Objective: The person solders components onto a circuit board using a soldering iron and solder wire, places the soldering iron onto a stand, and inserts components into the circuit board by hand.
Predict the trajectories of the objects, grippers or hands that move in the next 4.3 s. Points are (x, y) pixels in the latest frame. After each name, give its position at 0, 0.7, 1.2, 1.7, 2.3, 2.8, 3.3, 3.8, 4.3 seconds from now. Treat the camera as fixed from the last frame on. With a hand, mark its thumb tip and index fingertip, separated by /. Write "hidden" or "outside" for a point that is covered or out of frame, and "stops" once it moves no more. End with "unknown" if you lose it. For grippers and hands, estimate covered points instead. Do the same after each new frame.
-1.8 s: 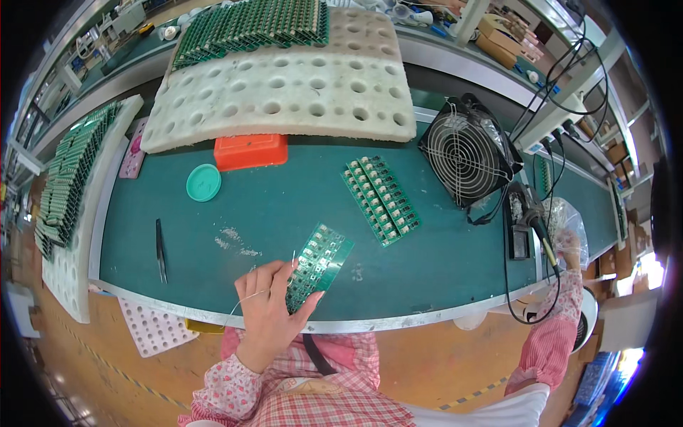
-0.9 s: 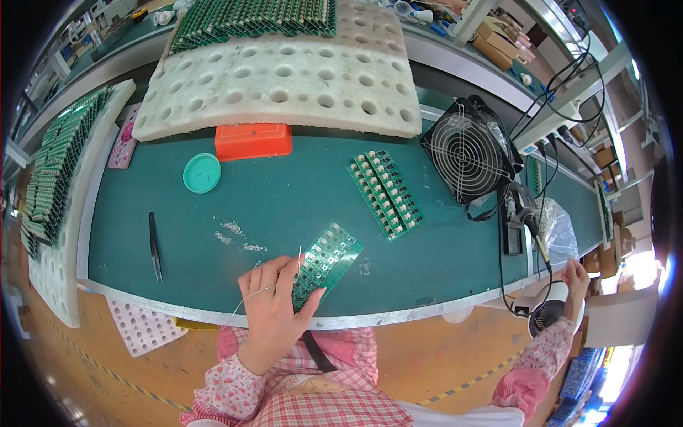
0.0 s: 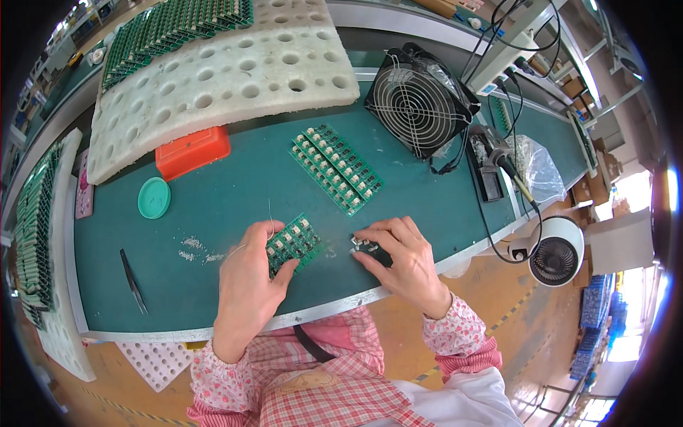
green circuit board panel: (284, 249) (288, 274) (291, 281) (292, 287) (298, 293) (298, 297) (300, 301) (294, 290) (293, 284)
solder wire: (237, 248) (244, 257) (250, 259) (253, 262) (256, 263) (251, 259) (254, 259) (230, 258) hidden
small white connector: hidden (354, 244) (345, 253) (337, 267) (338, 278) (339, 285) (340, 292) (338, 280) (344, 290)
left hand: (292, 264)/(276, 232) (302, 270)/(292, 254) (311, 276)/(303, 264) (315, 283)/(308, 270) (319, 292)/(314, 277) (318, 296)/(313, 282) (320, 298)/(316, 285) (301, 272)/(290, 266) (311, 301)/(327, 293)
right hand: (363, 252)/(362, 237) (358, 239)/(360, 238) (351, 256)/(341, 241) (344, 265)/(340, 259) (343, 272)/(343, 268) (341, 277)/(342, 274) (344, 286)/(345, 278) (343, 273)/(343, 270) (352, 282)/(348, 279)

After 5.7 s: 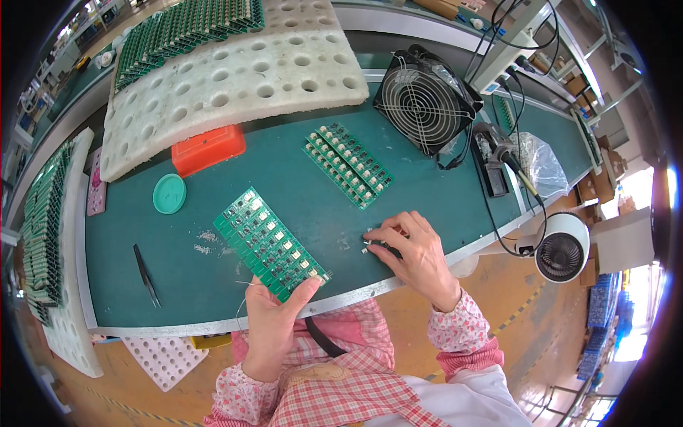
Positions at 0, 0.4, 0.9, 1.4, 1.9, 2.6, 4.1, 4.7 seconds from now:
green circuit board panel: (271, 244) (275, 242) (271, 244) (281, 238) (293, 242) (300, 247) (271, 237) (273, 235)
small white connector: (366, 241) (364, 247) (340, 247) (340, 265) (341, 278) (343, 285) hidden hidden
left hand: (313, 279)/(297, 262) (317, 280)/(304, 263) (311, 282)/(296, 262) (322, 277)/(311, 258) (331, 286)/(322, 264) (334, 294)/(328, 269) (309, 282)/(296, 255) (315, 279)/(302, 254)
right hand: (377, 247)/(375, 236) (371, 242)/(372, 241) (346, 249)/(336, 245) (346, 264)/(339, 241) (345, 278)/(349, 254) (349, 284)/(350, 260) (345, 327)/(346, 320) (299, 312)/(289, 298)

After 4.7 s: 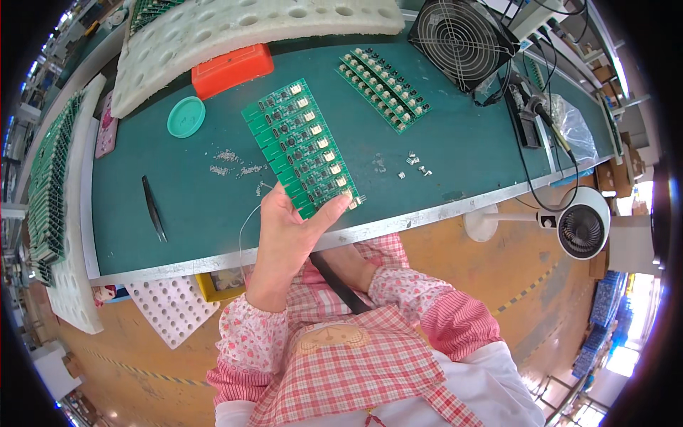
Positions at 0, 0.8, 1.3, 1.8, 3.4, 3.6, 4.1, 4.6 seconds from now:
green circuit board panel: (301, 149) (301, 148) (304, 152) (319, 160) (315, 163) (304, 169) (309, 172) (308, 175)
small white connector: hidden hidden hidden (393, 202) (363, 207) (361, 211) stops
left hand: (347, 202)/(333, 173) (346, 198)/(331, 171) (344, 203)/(332, 177) (356, 208)/(346, 184) (357, 217)/(351, 193) (354, 219)/(346, 196) stops
right hand: (318, 256)/(308, 241) (312, 238)/(305, 221) (378, 271)/(365, 254) (398, 205)/(385, 189) (371, 208)/(369, 181) (370, 214)/(365, 185) (379, 210)/(377, 204) (371, 214)/(372, 207)

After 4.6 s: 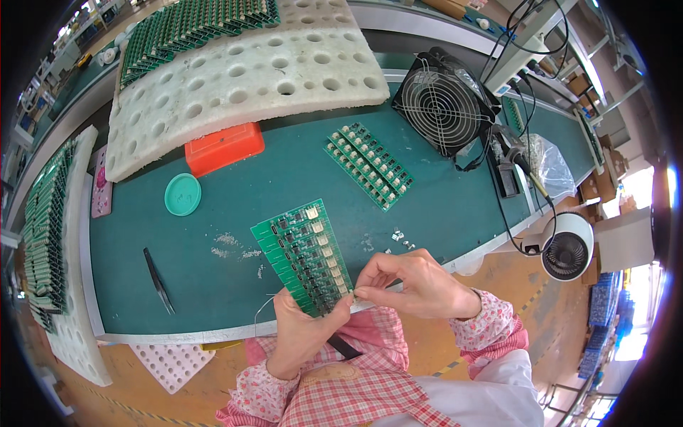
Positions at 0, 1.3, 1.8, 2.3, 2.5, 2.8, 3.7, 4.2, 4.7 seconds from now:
green circuit board panel: (304, 259) (301, 245) (286, 246) (242, 262) (260, 255) (283, 251) (299, 255) (303, 258) (301, 261)
solder wire: (264, 305) (261, 303) (252, 304) (221, 315) (233, 310) (247, 306) (255, 308) stops
small white connector: hidden hidden hidden (307, 230) (321, 228) (341, 253) (343, 283) stops
left hand: (348, 295)/(340, 281) (339, 281)/(331, 264) (326, 281)/(318, 265) (286, 293)/(267, 266) (302, 286)/(289, 265) (320, 285)/(312, 269) (337, 294)/(329, 272) (342, 292)/(335, 278) (342, 294)/(334, 278)
right hand: (362, 293)/(362, 284) (379, 254)/(377, 247) (365, 248)/(366, 238) (315, 239)/(315, 225) (328, 236)/(328, 225) (350, 259)/(337, 245) (349, 284)/(351, 260) (353, 289)/(351, 280) (350, 291)/(349, 284)

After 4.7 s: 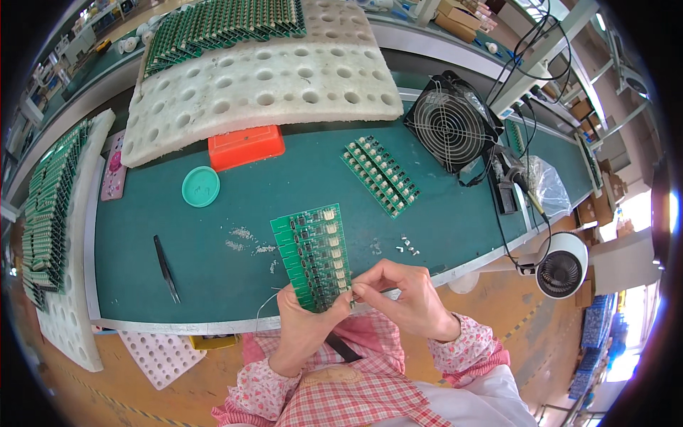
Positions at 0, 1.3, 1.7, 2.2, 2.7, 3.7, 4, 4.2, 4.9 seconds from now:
small white connector: hidden (385, 249) (380, 262) (366, 269) (355, 264) (348, 270) (349, 271) (345, 272) (343, 271)
left hand: (350, 293)/(343, 278) (349, 283)/(343, 269) (347, 283)/(342, 269) (342, 282)/(339, 270) (343, 282)/(340, 268) (342, 286)/(337, 267) (344, 287)/(338, 270) (342, 286)/(335, 269) (341, 282)/(333, 268)
right hand: (359, 289)/(357, 284) (391, 255)/(393, 246) (383, 266)/(389, 259) (368, 270)/(370, 267) (361, 263)/(358, 256) (350, 268)/(354, 270) (351, 271)/(353, 271) stops

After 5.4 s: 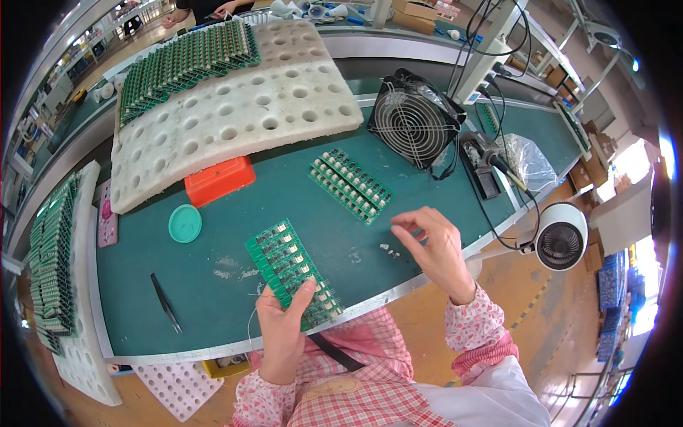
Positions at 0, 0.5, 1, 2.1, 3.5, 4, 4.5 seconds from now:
green circuit board panel: (292, 275) (297, 277) (301, 276) (302, 276) (294, 284) (281, 274) (327, 257)
solder wire: (251, 318) (254, 318) (256, 317) (255, 320) (253, 322) (246, 318) (225, 331)
small white connector: hidden (381, 237) (339, 264) (331, 276) (327, 287) hidden hidden
left hand: (310, 284)/(305, 273) (313, 286)/(308, 277) (320, 286)/(315, 273) (323, 286)/(319, 273) (323, 295)/(306, 279) (306, 277)/(288, 265) (285, 302)/(270, 287)
right hand: (393, 238)/(394, 226) (382, 245)/(384, 238) (345, 269)/(343, 260) (335, 275)/(333, 261) (334, 290)/(330, 279) (329, 294)/(326, 273) (366, 274)/(363, 260)

